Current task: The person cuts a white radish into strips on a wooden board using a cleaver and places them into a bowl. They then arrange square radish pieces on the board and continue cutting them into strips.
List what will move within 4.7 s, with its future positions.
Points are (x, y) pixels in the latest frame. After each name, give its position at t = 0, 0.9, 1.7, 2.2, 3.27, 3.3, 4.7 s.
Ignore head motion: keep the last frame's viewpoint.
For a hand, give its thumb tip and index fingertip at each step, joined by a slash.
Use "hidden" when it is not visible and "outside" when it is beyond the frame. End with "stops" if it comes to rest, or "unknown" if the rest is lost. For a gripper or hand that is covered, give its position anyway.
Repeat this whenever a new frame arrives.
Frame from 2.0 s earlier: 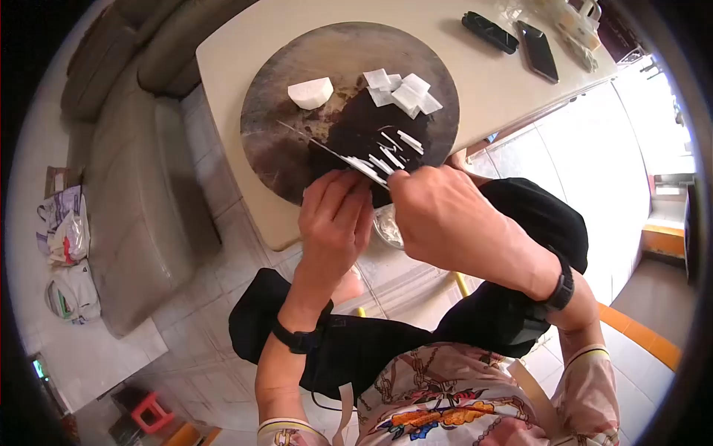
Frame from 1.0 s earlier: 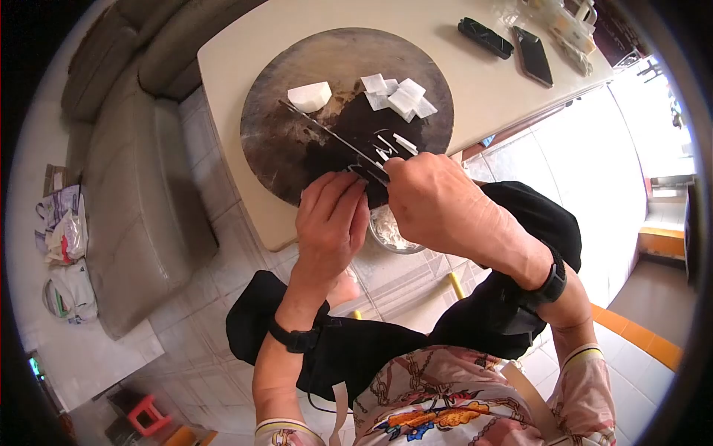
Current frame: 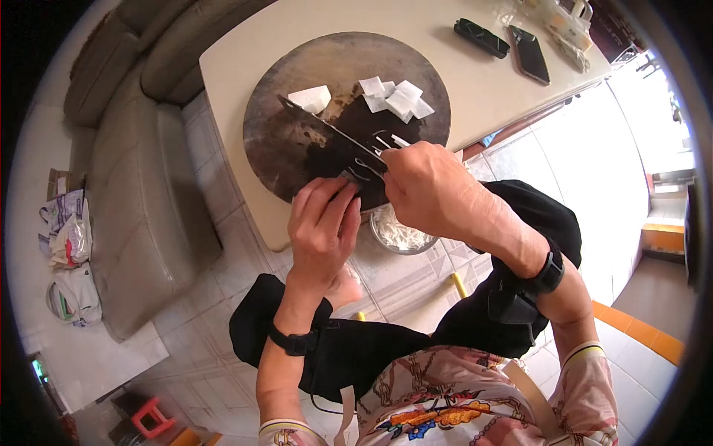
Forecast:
steel cleaver with black handle: (348, 140) (336, 163) (311, 175) (317, 174) (321, 178) (322, 178) (312, 180)
right hand: (394, 179)/(401, 178) (391, 207)/(399, 204) (371, 214)/(375, 206) (390, 216)/(393, 210) (400, 222)/(402, 216) (403, 222)/(404, 216) (383, 223)/(385, 219)

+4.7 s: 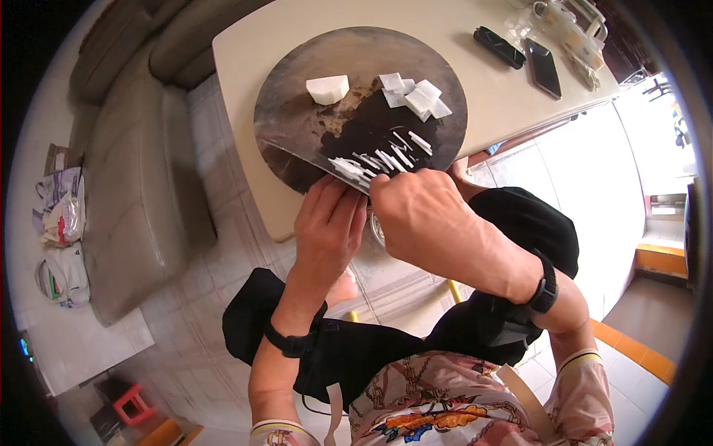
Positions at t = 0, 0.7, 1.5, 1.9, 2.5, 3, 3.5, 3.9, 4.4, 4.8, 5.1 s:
steel cleaver with black handle: (329, 168) (344, 168) (348, 170) (347, 166) (361, 166) (352, 161) (375, 96) (378, 91) (403, 71) (404, 68) (427, 75)
left hand: (360, 202)/(360, 188) (357, 200)/(359, 186) (357, 200)/(358, 187) (356, 201)/(358, 187) (358, 198)/(359, 186) (356, 200)/(358, 190) (321, 135)/(317, 126) (346, 106)/(360, 90) (360, 107)/(366, 102) (375, 116)/(369, 101) (355, 116)/(358, 102)
right hand: (398, 218)/(400, 214) (416, 220)/(418, 216) (416, 219)/(422, 215) (400, 206)/(402, 200) (413, 208)/(423, 209) (401, 201)/(410, 200) (417, 146)/(424, 166) (415, 141)/(425, 165) (430, 123)/(437, 147) (433, 122)/(438, 149) (453, 101)/(458, 127)

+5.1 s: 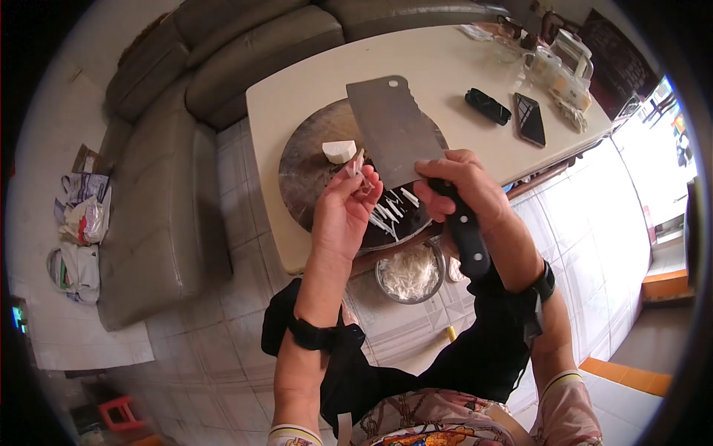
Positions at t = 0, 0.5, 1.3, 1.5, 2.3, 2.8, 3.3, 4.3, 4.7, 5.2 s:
steel cleaver with black handle: (403, 143) (400, 191) (460, 239) (427, 240) (399, 248) (414, 235) (408, 232) (435, 277) (466, 245) (519, 206)
bunch of white radish strips: (389, 212) (389, 212) (389, 212) (389, 212) (356, 215) (378, 188) (370, 184) (378, 183) (392, 201) (391, 276)
left hand: (357, 174)/(360, 162) (339, 164)/(351, 162) (296, 208)/(301, 199) (276, 212)/(282, 204) (332, 222)/(336, 209) (329, 191)/(335, 182) (375, 191)/(354, 173) (377, 189)/(373, 180) (385, 207)/(384, 201) (398, 276)/(396, 270)
right hand: (422, 161)/(426, 181) (429, 215)/(431, 231) (480, 264)/(480, 279) (452, 268)/(453, 284) (421, 274)/(428, 292) (434, 258)/(434, 269) (426, 262)/(430, 287) (451, 318)/(451, 338) (481, 283)/(477, 302) (522, 225)/(520, 245)

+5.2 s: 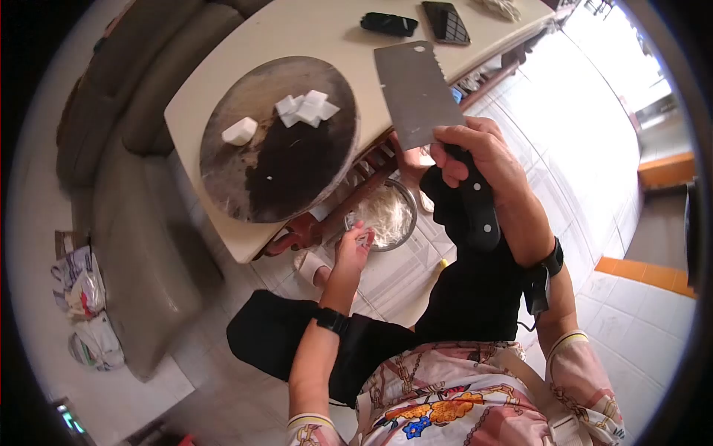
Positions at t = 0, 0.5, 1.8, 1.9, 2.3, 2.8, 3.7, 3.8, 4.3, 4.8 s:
steel cleaver with black handle: (426, 109) (453, 102) (446, 101) (446, 97) (439, 96) (415, 99) (423, 98) stops
square white radish slice: hidden hidden hidden hidden hidden (309, 121) (301, 149) stops
left hand: (361, 227)/(358, 222) (360, 214)/(359, 218) (373, 208)/(373, 201) (382, 205)/(382, 196) (309, 116)/(297, 99) (325, 117)/(303, 110) (297, 180)/(260, 155) (289, 187)/(258, 157) (289, 197)/(268, 175) (299, 174)/(273, 152)
right hand: (440, 130)/(444, 154) (466, 123)/(462, 146) (456, 125)/(454, 146) (455, 122)/(453, 138) (446, 116)/(442, 126) (418, 121)/(417, 126) (427, 113)/(427, 125) (427, 112)/(427, 124) (428, 111)/(427, 120) (432, 109)/(430, 116)

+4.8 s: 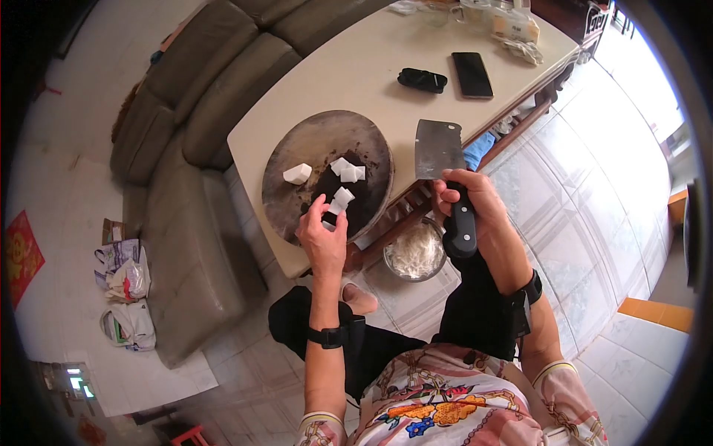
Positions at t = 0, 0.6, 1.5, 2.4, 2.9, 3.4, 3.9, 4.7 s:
steel cleaver with black handle: (442, 161) (447, 159) (453, 158) (454, 156) (456, 156) stops
square white radish slice: (338, 206) (333, 218) hidden hidden hidden (329, 222) stops
square white radish slice: (344, 196) (344, 196) (344, 197) (330, 211) stops
left hand: (343, 215)/(323, 196) (335, 226)/(318, 207) (351, 202)/(332, 176) (339, 213)/(317, 193) (336, 190)/(316, 170) (329, 201)/(336, 177) (334, 220)/(322, 203) (338, 210)/(325, 194)
right hand: (445, 172)/(444, 178) (451, 167)/(448, 173) (457, 166)/(455, 171) (458, 166)/(456, 171) (461, 164)/(459, 170) (465, 164)/(461, 170) (465, 160)/(464, 174) (469, 159)/(467, 172)

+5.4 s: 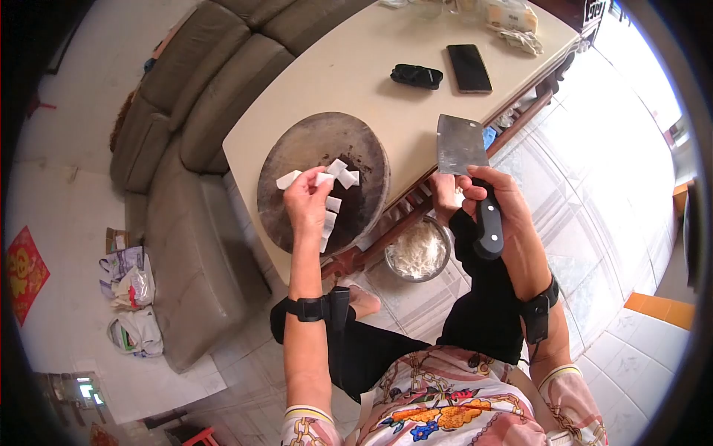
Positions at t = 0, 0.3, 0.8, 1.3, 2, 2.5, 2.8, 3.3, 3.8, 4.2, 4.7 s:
steel cleaver with black handle: (466, 156) (465, 157) (466, 157) (465, 157) (471, 155) (480, 154) stops
square white radish slice: (324, 180) (299, 212) (305, 217) (301, 239) stops
square white radish slice: (338, 168) (338, 168) (338, 168) (338, 168) (338, 168) (338, 168) (334, 167) (330, 170) (308, 213) (308, 221) (308, 224)
left hand: (329, 181)/(320, 166) (300, 211)/(295, 198) (302, 214)/(301, 202) (294, 234)/(297, 226) (291, 232)/(293, 226) (336, 175)/(333, 159) (336, 174)/(332, 154) (329, 172)/(326, 156) (298, 213)/(298, 210) (301, 221)/(298, 219) (298, 221)/(299, 220)
right hand: (470, 167)/(470, 180) (470, 168)/(468, 176) (472, 166)/(471, 174) (472, 165)/(472, 171) (479, 164)/(478, 172) (486, 162)/(484, 169) stops

